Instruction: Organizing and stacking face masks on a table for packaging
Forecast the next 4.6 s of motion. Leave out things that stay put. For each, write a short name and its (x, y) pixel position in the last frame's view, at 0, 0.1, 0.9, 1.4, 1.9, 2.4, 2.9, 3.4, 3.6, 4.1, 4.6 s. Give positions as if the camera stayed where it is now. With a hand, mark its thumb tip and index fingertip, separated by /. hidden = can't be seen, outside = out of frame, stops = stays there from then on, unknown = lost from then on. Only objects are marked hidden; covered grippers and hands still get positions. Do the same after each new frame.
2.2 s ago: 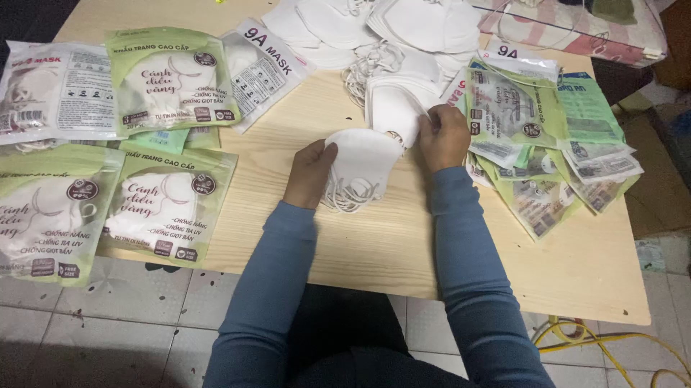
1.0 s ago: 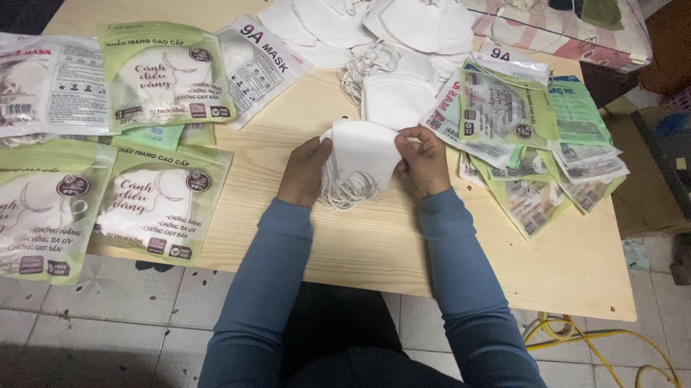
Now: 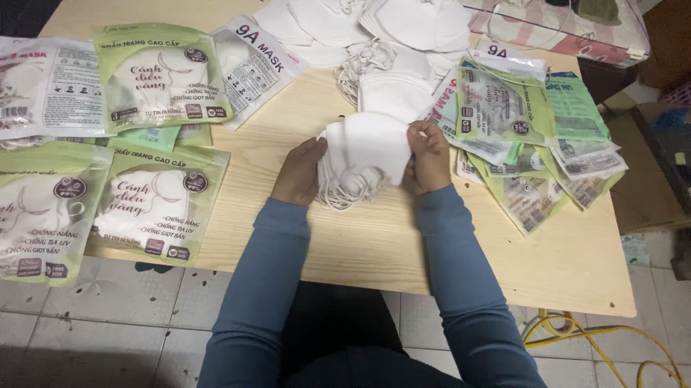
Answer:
stack of white face masks: (348, 167) (351, 166) (359, 167) (355, 174) (361, 173) (365, 176) (357, 180) (363, 173) stops
white face mask: hidden hidden (393, 106) (405, 117) (367, 166) hidden hidden hidden hidden hidden hidden
white face mask: hidden hidden hidden hidden (397, 102) (395, 108) (381, 154) (368, 165) hidden hidden hidden
white face mask: hidden hidden hidden hidden hidden hidden hidden (398, 103) (398, 103) (424, 69) (373, 158)
left hand: (325, 140)/(333, 137) (325, 139)/(334, 136) (336, 154)/(328, 121) (337, 155)/(346, 145) (337, 149)/(341, 148) (340, 154)/(339, 155) (332, 151)/(337, 155) (337, 149)/(340, 150) (337, 149)/(339, 148) (334, 145)/(341, 139) (335, 141)/(342, 137)
right hand: (412, 128)/(411, 129) (404, 131)/(404, 131) (415, 113)/(426, 98) (436, 108)/(439, 107) (391, 138)/(399, 133) (420, 101)/(428, 98) (405, 136)/(414, 134) (405, 125)/(408, 123) (412, 102)/(434, 66) (462, 74)/(467, 76) (402, 139)/(404, 136)

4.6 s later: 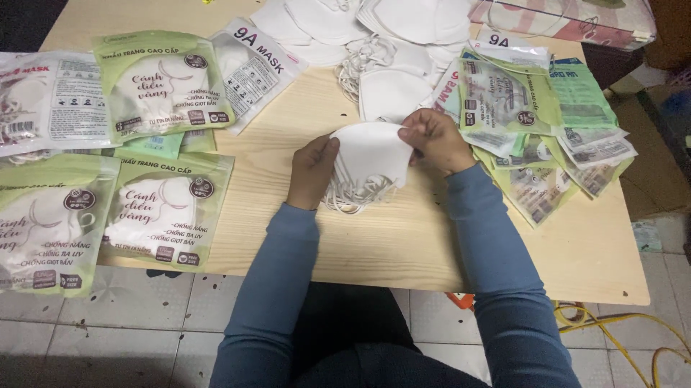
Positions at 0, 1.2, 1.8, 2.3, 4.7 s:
stack of white face masks: (363, 166) (366, 176) (376, 168) (392, 166) (373, 173)
white face mask: (394, 95) (391, 120) (375, 162) hidden hidden
white face mask: hidden hidden (391, 92) (410, 93) (358, 172)
left hand: (333, 138)/(340, 134) (339, 158)/(349, 152) (348, 149)/(346, 148) (341, 144)/(343, 132) (321, 164)/(316, 141)
right hand: (400, 133)/(402, 130) (423, 112)/(424, 107) (401, 102)/(417, 74) (437, 89)/(441, 88) (371, 155)/(373, 147)

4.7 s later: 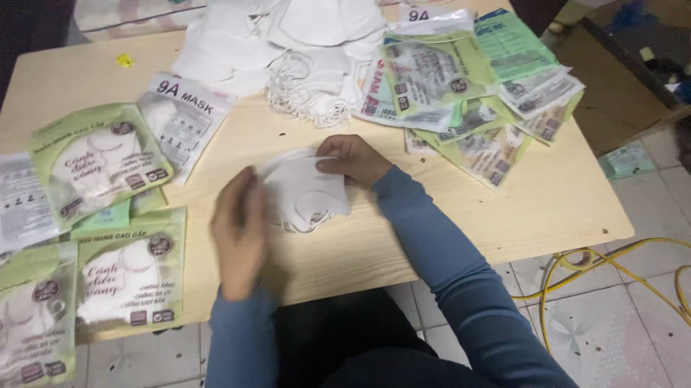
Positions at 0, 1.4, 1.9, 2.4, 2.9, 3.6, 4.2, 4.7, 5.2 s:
stack of white face masks: (304, 189) (318, 113) stops
stack of white face masks: hidden (298, 179) (290, 177) (290, 178) (312, 181) (294, 173) (308, 176) (293, 180) (297, 182)
white face mask: hidden (332, 125) (334, 126) (319, 174) (315, 178) (327, 164) (312, 172) hidden hidden
left hand: (257, 193)/(247, 172) (271, 166)/(276, 156) (262, 164)/(268, 158) (267, 163)/(277, 155) (281, 162)/(290, 154) (265, 159)/(275, 151) (281, 162)/(289, 150) (270, 165)/(275, 153) (274, 166)/(280, 156)
right hand: (316, 166)/(316, 157) (331, 128)/(343, 96) (351, 116)/(356, 108) (325, 155)/(324, 146) (319, 156)/(320, 149) (333, 141)/(334, 133) (321, 149)/(322, 143) (347, 138)/(357, 100) (351, 132)/(357, 113)

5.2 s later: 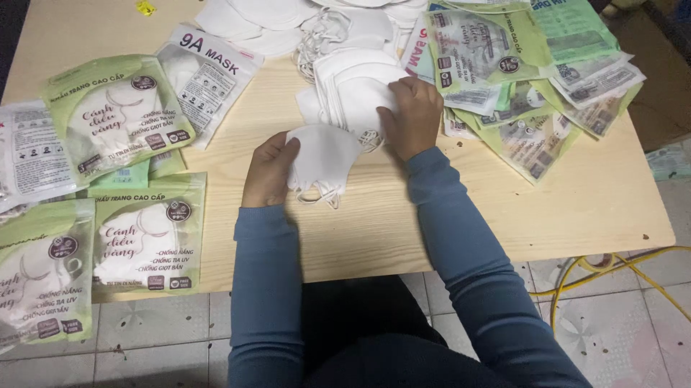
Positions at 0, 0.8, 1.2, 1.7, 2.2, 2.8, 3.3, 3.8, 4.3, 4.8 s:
white face mask: (368, 103) (338, 150) (323, 154) (323, 154) hidden hidden hidden hidden hidden hidden
white face mask: hidden hidden hidden (370, 89) (371, 108) (343, 145) (328, 149) hidden hidden hidden
white face mask: hidden hidden hidden hidden hidden hidden (367, 87) (371, 93) (380, 92) (351, 150)
right hand: (381, 109)/(391, 89) (349, 138)/(351, 127) (343, 136)/(348, 130) (348, 128)/(353, 123) (387, 103)/(394, 84) (356, 122)/(359, 114) (351, 118)/(353, 115) (380, 104)/(402, 62) (412, 77)/(415, 79) (358, 127)/(360, 115)

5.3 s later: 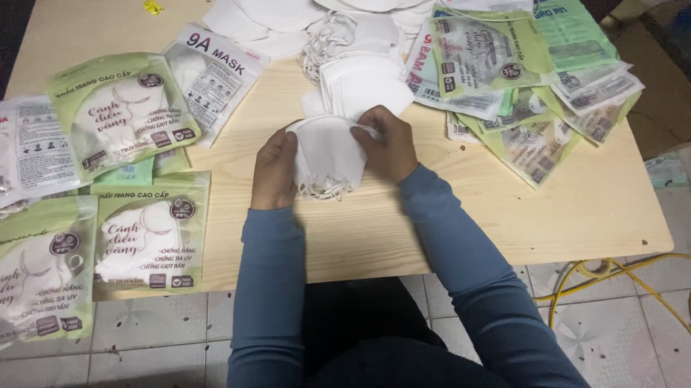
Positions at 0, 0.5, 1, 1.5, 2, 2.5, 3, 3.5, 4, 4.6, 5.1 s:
white face mask: hidden hidden hidden hidden (373, 97) (369, 103) (378, 97) (364, 112) (332, 151) hidden hidden
white face mask: hidden hidden hidden hidden hidden hidden hidden hidden hidden (372, 99) (357, 119)
left hand: (295, 135)/(303, 122) (304, 135)/(313, 125) (324, 143)/(296, 107) (326, 152)/(333, 137) (316, 150)/(323, 135) (311, 150)/(318, 134) (303, 149)/(309, 132) (289, 128)/(302, 130) (299, 137)/(305, 138) stops
right hand: (354, 129)/(360, 122) (349, 134)/(352, 127) (343, 146)/(347, 134) (350, 139)/(353, 132) (386, 113)/(408, 76) (395, 101)/(399, 86) (411, 88)/(415, 86) (396, 97)/(402, 91) (368, 114)/(373, 109) (391, 109)/(404, 81) (382, 108)/(387, 99)

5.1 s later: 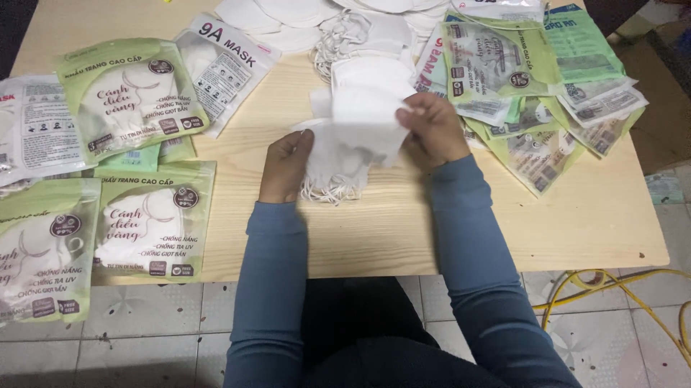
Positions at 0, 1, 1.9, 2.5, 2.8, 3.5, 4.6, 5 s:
stack of white face masks: (333, 161) (342, 163) (331, 156) (336, 151) (335, 149) (328, 155) (326, 147) (327, 156)
white face mask: (369, 121) (349, 157) hidden hidden hidden hidden hidden hidden
white face mask: hidden (379, 92) (385, 104) (341, 142) hidden hidden hidden hidden
white face mask: hidden hidden hidden hidden (379, 88) (392, 97) (331, 136) hidden
left hand: (310, 132)/(318, 133) (317, 138)/(322, 135) (303, 130)/(310, 122) (303, 127)/(311, 117) (300, 127)/(307, 118) (297, 131)/(305, 124) (290, 125)/(297, 116) (295, 130)/(302, 122)
right hand: (396, 111)/(401, 102) (390, 121)/(409, 89) (409, 94)/(410, 93) (365, 126)/(367, 126) (392, 108)/(405, 93) (430, 88)/(433, 87) (392, 112)/(406, 91) (427, 89)/(428, 87)

